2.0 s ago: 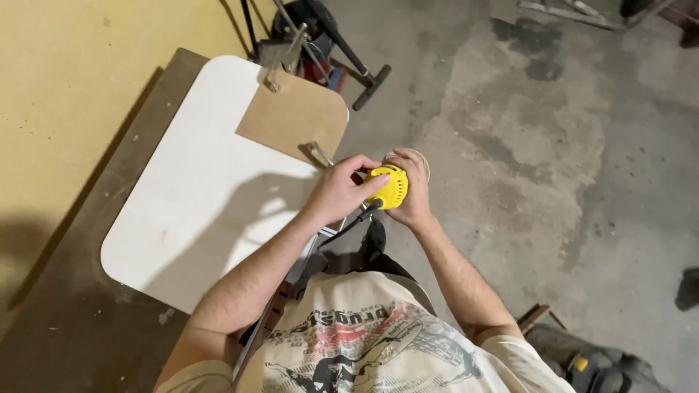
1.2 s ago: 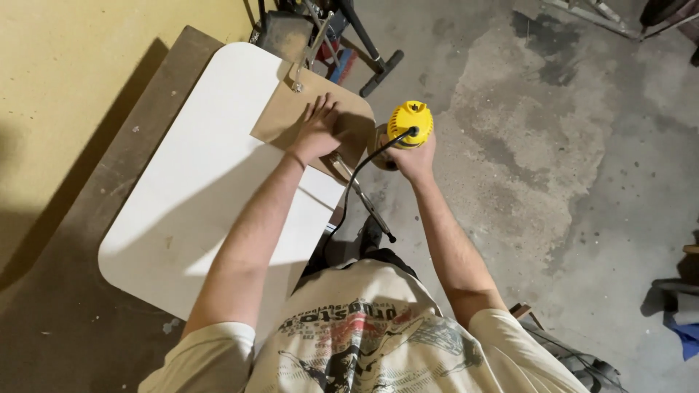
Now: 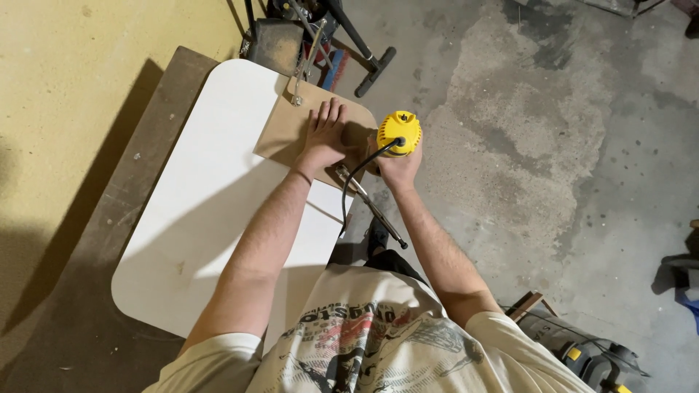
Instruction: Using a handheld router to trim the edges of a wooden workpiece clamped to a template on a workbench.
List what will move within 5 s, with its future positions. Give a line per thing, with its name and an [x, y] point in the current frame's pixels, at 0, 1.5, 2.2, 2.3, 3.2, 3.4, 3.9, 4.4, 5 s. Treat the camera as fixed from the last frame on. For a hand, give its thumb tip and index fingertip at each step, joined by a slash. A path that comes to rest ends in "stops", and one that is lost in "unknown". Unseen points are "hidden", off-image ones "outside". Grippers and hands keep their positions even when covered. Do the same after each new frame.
yellow corded handheld router: [398, 138] [396, 121] [396, 118] [397, 118] [395, 109] [396, 107] [393, 101] [397, 125] [392, 125]
left hand: [364, 150]/[345, 107] [359, 145]/[347, 108] [364, 140]/[347, 107] [365, 140]/[347, 107] [364, 136]/[348, 105] [364, 135]/[347, 105] [366, 129]/[345, 107] [361, 145]/[344, 105] [356, 146]/[343, 107]
right hand: [368, 141]/[401, 128] [370, 128]/[397, 115] [372, 134]/[398, 109] [369, 133]/[396, 109] [370, 120]/[394, 105] [371, 121]/[393, 104] [368, 119]/[390, 97] [373, 133]/[400, 115] [368, 131]/[396, 116]

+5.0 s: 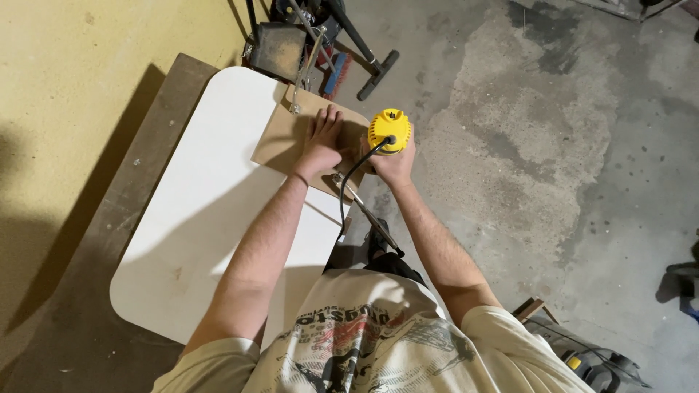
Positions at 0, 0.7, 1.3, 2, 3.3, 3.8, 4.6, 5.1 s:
yellow corded handheld router: [388, 134] [391, 127] [391, 122] [389, 116] [391, 138] [383, 149] [388, 134] [389, 125]
left hand: [353, 153]/[341, 115] [360, 147]/[342, 113] [363, 143]/[343, 111] [363, 143]/[343, 113] [358, 155]/[342, 114] [349, 166]/[340, 116] [357, 157]/[341, 115] [362, 150]/[338, 112]
right hand: [363, 141]/[392, 126] [365, 134]/[391, 119] [363, 133]/[390, 116] [363, 130]/[382, 118] [365, 144]/[395, 128] [359, 154]/[391, 138] [361, 143]/[386, 129] [362, 138]/[384, 122]

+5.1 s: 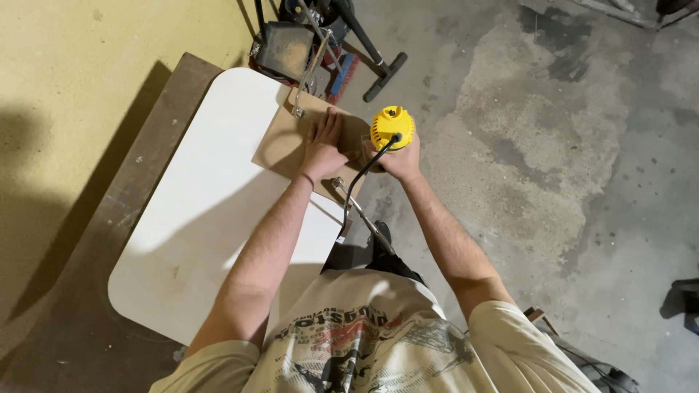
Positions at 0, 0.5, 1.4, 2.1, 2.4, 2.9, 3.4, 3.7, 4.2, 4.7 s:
yellow corded handheld router: [390, 132] [391, 126] [389, 117] [385, 108] [393, 132] [385, 155] [388, 145] [391, 135] [391, 123] [388, 112]
left hand: [363, 156]/[341, 116] [365, 150]/[340, 115] [366, 145]/[341, 115] [357, 144]/[341, 116] [360, 155]/[340, 116] [348, 173]/[340, 120] [353, 165]/[341, 119] [357, 159]/[341, 117] [365, 150]/[337, 114] [361, 146]/[333, 113]
right hand: [363, 144]/[385, 130] [363, 140]/[382, 125] [361, 135]/[380, 119] [361, 131]/[381, 104] [365, 144]/[395, 122] [358, 162]/[391, 146] [360, 153]/[390, 136] [366, 149]/[390, 130] [366, 138]/[385, 126] [363, 130]/[380, 114]

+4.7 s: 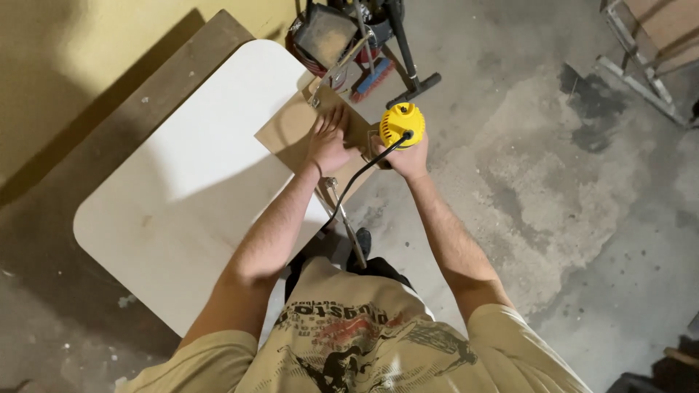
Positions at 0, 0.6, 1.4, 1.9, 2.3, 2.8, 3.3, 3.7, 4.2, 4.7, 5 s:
yellow corded handheld router: [400, 130] [400, 114] [400, 153] [402, 147] [403, 141] [401, 128] [401, 121] [400, 115] [397, 106] [402, 119] [400, 140]
left hand: [365, 154]/[348, 113] [367, 143]/[348, 109] [355, 168]/[348, 114] [350, 166]/[350, 113] [357, 164]/[349, 112] [366, 156]/[348, 111] [369, 150]/[347, 110] [371, 146]/[347, 109] [368, 139]/[348, 110] [370, 149]/[349, 110] [358, 161]/[347, 111]
right hand: [370, 140]/[392, 129] [370, 130]/[390, 119] [372, 160]/[400, 143] [370, 152]/[399, 143] [373, 149]/[393, 142] [372, 139]/[392, 132] [372, 134]/[389, 125] [369, 131]/[388, 119] [371, 125]/[386, 112] [371, 136]/[393, 120] [373, 150]/[399, 132]

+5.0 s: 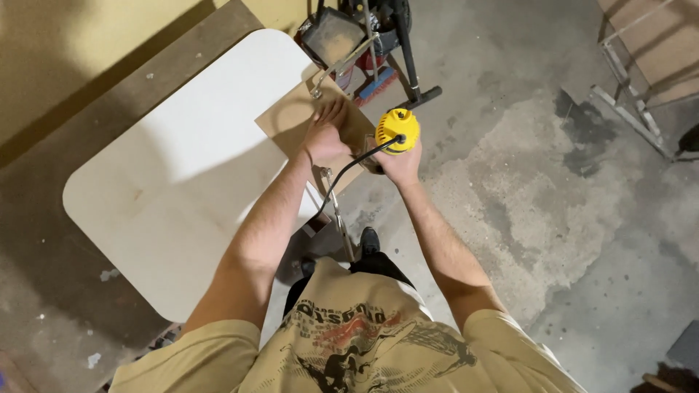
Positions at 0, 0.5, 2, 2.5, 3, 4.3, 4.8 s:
yellow corded handheld router: [395, 134] [399, 120] [392, 100] [397, 128] [394, 141] [395, 109] [393, 102]
left hand: [353, 154]/[346, 105] [364, 148]/[348, 106] [367, 131]/[349, 115] [361, 153]/[347, 107] [355, 162]/[348, 107] [367, 140]/[345, 102] [365, 137]/[345, 103]
right hand: [368, 143]/[395, 127] [369, 131]/[388, 123] [365, 118]/[382, 101] [369, 138]/[395, 126] [363, 147]/[388, 138] [365, 129]/[382, 113] [364, 123]/[380, 105]

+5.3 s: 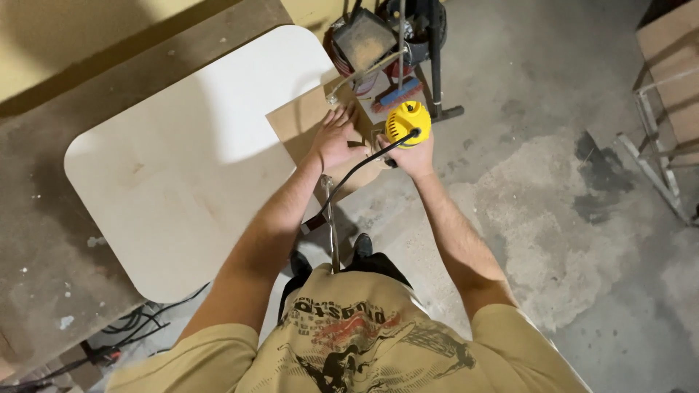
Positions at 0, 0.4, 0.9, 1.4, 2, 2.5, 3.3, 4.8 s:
yellow corded handheld router: [406, 127] [400, 164] [403, 155] [407, 134] [401, 114] [405, 128] [398, 162] [393, 112]
left hand: [371, 153]/[358, 113] [357, 175]/[356, 113] [359, 172]/[357, 114] [371, 158]/[355, 111] [368, 147]/[353, 108] [373, 155]/[352, 112] [353, 175]/[351, 110] [365, 146]/[349, 112]
right hand: [376, 139]/[397, 124] [370, 165]/[397, 162] [368, 157]/[389, 156] [375, 145]/[392, 135] [372, 131]/[390, 109] [377, 141]/[396, 126] [367, 165]/[385, 165] [365, 130]/[386, 101]

